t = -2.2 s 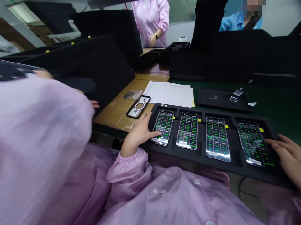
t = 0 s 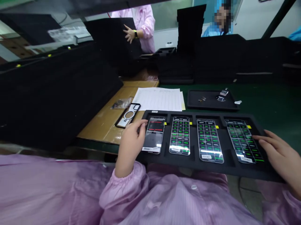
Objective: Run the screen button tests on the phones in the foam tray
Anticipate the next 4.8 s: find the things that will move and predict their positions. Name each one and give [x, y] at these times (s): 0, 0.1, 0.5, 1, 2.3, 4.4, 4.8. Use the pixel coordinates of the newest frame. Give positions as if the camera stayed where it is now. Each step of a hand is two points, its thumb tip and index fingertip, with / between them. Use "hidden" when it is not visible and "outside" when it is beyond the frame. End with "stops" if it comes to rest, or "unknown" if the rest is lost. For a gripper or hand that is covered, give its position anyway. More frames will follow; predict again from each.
smartphone with two white labels: [154, 134] [154, 134] [157, 133] [148, 126] [177, 120] [158, 123] [155, 124]
left hand: [144, 123]/[148, 121] [146, 123]/[149, 120] [156, 123]/[145, 117] [152, 127]/[149, 119] [174, 118]/[176, 115] [162, 118]/[158, 109] [208, 141]/[200, 125]
right hand: [262, 141]/[253, 140] [262, 142]/[252, 140] [218, 110]/[214, 110] [193, 92]/[195, 92] [198, 145]/[203, 149] [237, 139]/[226, 137] [229, 145]/[219, 135]

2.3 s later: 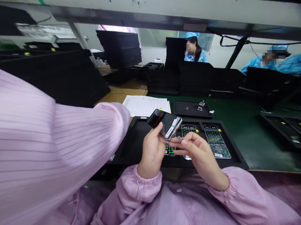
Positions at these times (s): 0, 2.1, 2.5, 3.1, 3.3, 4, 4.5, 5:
smartphone with two white labels: [165, 124] [147, 129] [145, 130] stops
smartphone with one white label: [190, 137] [190, 137] [193, 139] [196, 133] [201, 127] [194, 124] [196, 139] [194, 138]
left hand: [162, 122]/[163, 120] [151, 123]/[147, 115] [190, 143]/[183, 129] [197, 133]/[195, 129] [202, 130]/[195, 123] [199, 130]/[191, 125] [197, 137]/[195, 131] [185, 135]/[187, 129]
right hand: [181, 140]/[185, 145] [210, 138]/[203, 139] [204, 143]/[198, 137] [216, 145]/[212, 133] [203, 154]/[197, 150] [205, 150]/[205, 158] [204, 113]/[208, 117] [215, 112]/[213, 115]

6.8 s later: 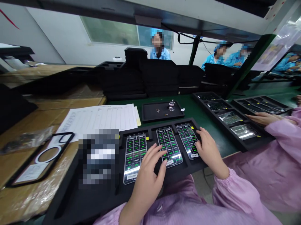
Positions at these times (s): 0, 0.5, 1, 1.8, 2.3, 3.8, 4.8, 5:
smartphone with two white labels: [100, 157] [100, 157] [100, 157] [100, 157] [107, 157] [84, 154] [106, 150] [113, 151]
left hand: [164, 161]/[168, 154] [164, 161]/[168, 154] [164, 163]/[169, 156] [98, 178]/[106, 169] [92, 160]/[86, 148] [69, 166]/[70, 146] [88, 160]/[91, 142] [95, 162]/[99, 143]

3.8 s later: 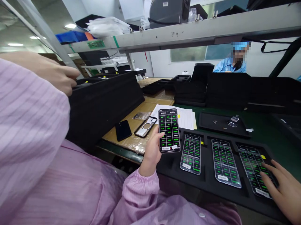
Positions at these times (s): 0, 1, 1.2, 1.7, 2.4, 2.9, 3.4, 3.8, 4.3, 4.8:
smartphone with two white labels: [169, 130] [180, 133] [186, 136] [188, 138] [189, 145] [186, 144] [182, 144] [184, 143] [183, 142] [168, 137]
left hand: [166, 133]/[166, 122] [175, 134]/[176, 125] [179, 137]/[181, 127] [181, 139]/[183, 129] [172, 131]/[194, 132] [169, 133]/[196, 133] [166, 138]/[192, 134] [168, 136]/[195, 134] [164, 135]/[190, 130] [153, 126]/[169, 124]

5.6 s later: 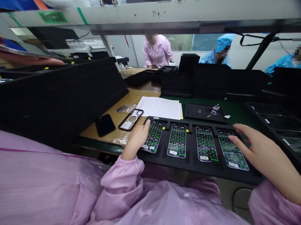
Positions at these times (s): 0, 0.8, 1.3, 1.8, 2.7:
left hand: [150, 120]/[151, 130] [164, 131]/[152, 123] [164, 131]/[154, 124] [163, 130]/[150, 120] [186, 133]/[176, 118]
right hand: [232, 137]/[233, 127] [250, 145]/[251, 143] [219, 143]/[240, 137] [217, 140]/[233, 133] [217, 140]/[233, 127]

